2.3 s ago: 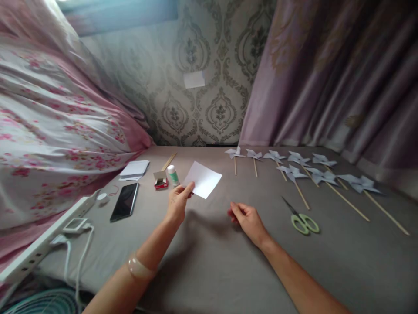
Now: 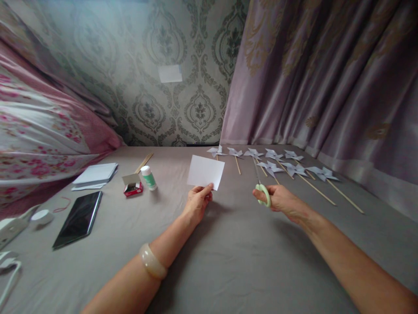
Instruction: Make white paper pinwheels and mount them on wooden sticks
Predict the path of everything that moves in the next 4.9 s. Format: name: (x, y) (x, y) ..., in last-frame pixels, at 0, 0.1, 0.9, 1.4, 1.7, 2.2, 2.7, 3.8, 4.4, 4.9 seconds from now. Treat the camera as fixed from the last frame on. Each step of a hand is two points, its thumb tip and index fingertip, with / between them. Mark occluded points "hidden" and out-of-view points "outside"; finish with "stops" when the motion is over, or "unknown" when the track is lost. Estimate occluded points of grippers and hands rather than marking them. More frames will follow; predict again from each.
white square paper sheet: (206, 173) (204, 170) (213, 169) (216, 169) (216, 169) (216, 169) (216, 169) (219, 171) stops
scissors with light green handles: (261, 188) (248, 188) (234, 210) (233, 209) (233, 209) (233, 209) (234, 207) stops
left hand: (216, 184)/(208, 190) (212, 183)/(207, 189) (222, 183)/(216, 189) (226, 184)/(222, 188) (225, 185)/(222, 188) (226, 185)/(223, 188) (226, 184)/(222, 189) (228, 186)/(224, 191) stops
right hand: (250, 194)/(258, 200) (236, 192)/(246, 200) (227, 214)/(237, 226) (226, 216)/(238, 227) (225, 217)/(239, 227) (225, 217)/(240, 227) (224, 218)/(239, 227) (224, 214)/(239, 225) stops

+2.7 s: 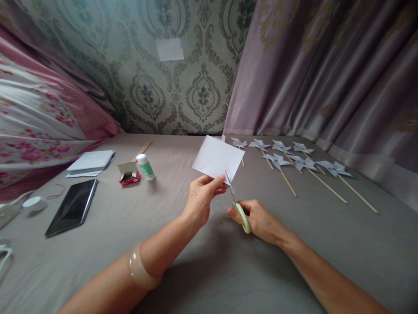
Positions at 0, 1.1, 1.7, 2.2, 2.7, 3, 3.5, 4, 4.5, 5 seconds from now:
white square paper sheet: (218, 160) (222, 162) (221, 163) (221, 164) (210, 157) (220, 169) (235, 181) (238, 173) (218, 157) (219, 157)
scissors with light green handles: (236, 203) (237, 201) (237, 201) (236, 201) (237, 206) (268, 180) (263, 182) (268, 182) (238, 204) (236, 204)
left hand: (229, 176)/(224, 182) (230, 178)/(226, 184) (232, 180)/(227, 184) (231, 180)/(227, 184) (215, 175)/(212, 175) (216, 183)/(216, 178) (225, 186)/(224, 183) (236, 191)/(232, 192) (223, 175)/(217, 178) (224, 175)/(220, 177)
right hand: (224, 213)/(240, 223) (225, 209)/(240, 221) (224, 209)/(241, 220) (225, 209)/(242, 220) (225, 213)/(240, 220) (253, 177)/(253, 189) (247, 187)/(255, 195) (251, 182)/(260, 193) (228, 209)/(239, 222) (227, 210)/(240, 223)

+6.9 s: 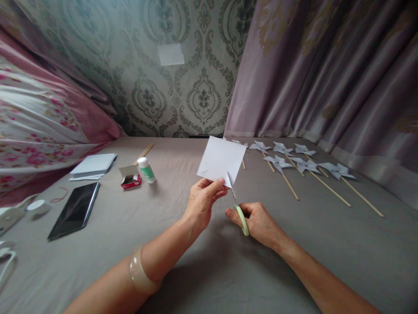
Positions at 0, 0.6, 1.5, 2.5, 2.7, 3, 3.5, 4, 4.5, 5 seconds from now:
white square paper sheet: (222, 161) (223, 162) (223, 163) (233, 189) (232, 186) (235, 178) (224, 168) (217, 162) stops
scissors with light green handles: (237, 205) (238, 204) (237, 203) (262, 186) (263, 186) (267, 187) (257, 190) (236, 210) stops
left hand: (227, 179)/(222, 185) (228, 182)/(225, 186) (228, 182)/(224, 185) (219, 195)/(222, 194) unknown
right hand: (224, 214)/(241, 225) (224, 213)/(241, 224) (225, 211)/(242, 224) (248, 191)/(255, 199) (248, 191)/(258, 199) (250, 187)/(256, 197) (242, 189)/(251, 204) (224, 217)/(235, 229) (224, 215)/(240, 228) (222, 216)/(239, 228)

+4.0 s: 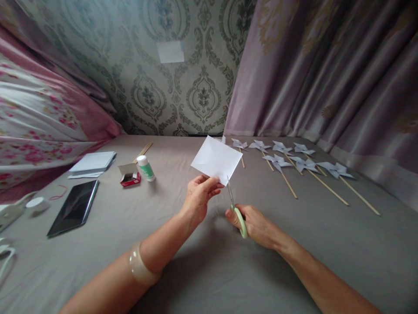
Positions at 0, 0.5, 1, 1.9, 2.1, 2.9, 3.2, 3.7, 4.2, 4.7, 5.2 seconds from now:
white square paper sheet: (216, 160) (218, 160) (217, 161) (216, 160) (216, 160) (219, 163) (220, 163) (215, 159) (233, 184) (240, 174) (217, 159)
scissors with light green handles: (235, 208) (234, 206) (234, 206) (235, 204) (236, 205) (237, 203) (236, 203) (235, 208) (261, 187) (264, 188) (241, 202)
left hand: (222, 179)/(216, 181) (224, 180)/(218, 182) (224, 179)/(219, 183) (224, 179)/(218, 184) (224, 179)/(218, 183) (227, 182)/(222, 185) (227, 183)/(223, 185) (217, 179)/(212, 181) (220, 185)/(219, 186) (235, 192)/(232, 192) (220, 177)/(215, 177)
right hand: (222, 215)/(234, 226) (223, 212)/(239, 226) (221, 213)/(238, 226) (225, 210)/(241, 223) (225, 211)/(242, 223) (226, 209)/(244, 221) (225, 208)/(242, 221) (225, 210)/(238, 221) (246, 188)/(253, 195) (248, 188)/(253, 196) (229, 201)/(237, 216)

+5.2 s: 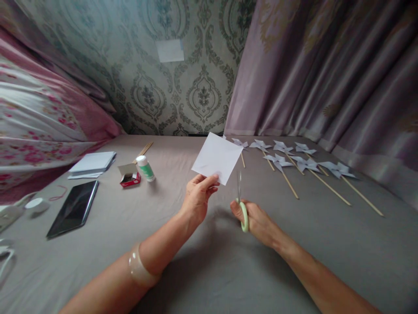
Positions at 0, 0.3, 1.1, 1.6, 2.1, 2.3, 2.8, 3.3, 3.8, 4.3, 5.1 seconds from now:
white square paper sheet: (217, 159) (219, 160) (220, 160) (219, 161) (218, 160) (218, 161) (223, 164) (223, 164) (223, 165) (220, 164) (227, 190)
scissors with light green handles: (241, 203) (235, 210) (236, 208) (236, 207) (236, 206) (236, 206) (237, 204) (238, 204) (237, 204) (236, 206) (283, 206)
left hand: (220, 177)/(215, 178) (223, 178)/(218, 179) (224, 179)/(218, 182) (224, 179)/(217, 182) (223, 178)/(216, 183) (223, 178)/(216, 182) (228, 183)/(222, 185) (228, 183)/(222, 186) (228, 182)/(222, 186) (224, 181)/(218, 185) (214, 194)/(214, 193)
right hand: (229, 202)/(237, 217) (221, 214)/(233, 227) (221, 214)/(237, 226) (221, 214)/(237, 226) (223, 212)/(241, 224) (224, 211)/(242, 224) (223, 210)/(243, 223) (224, 210)/(243, 223) (224, 209)/(242, 223) (223, 213)/(242, 225) (272, 211)/(295, 223)

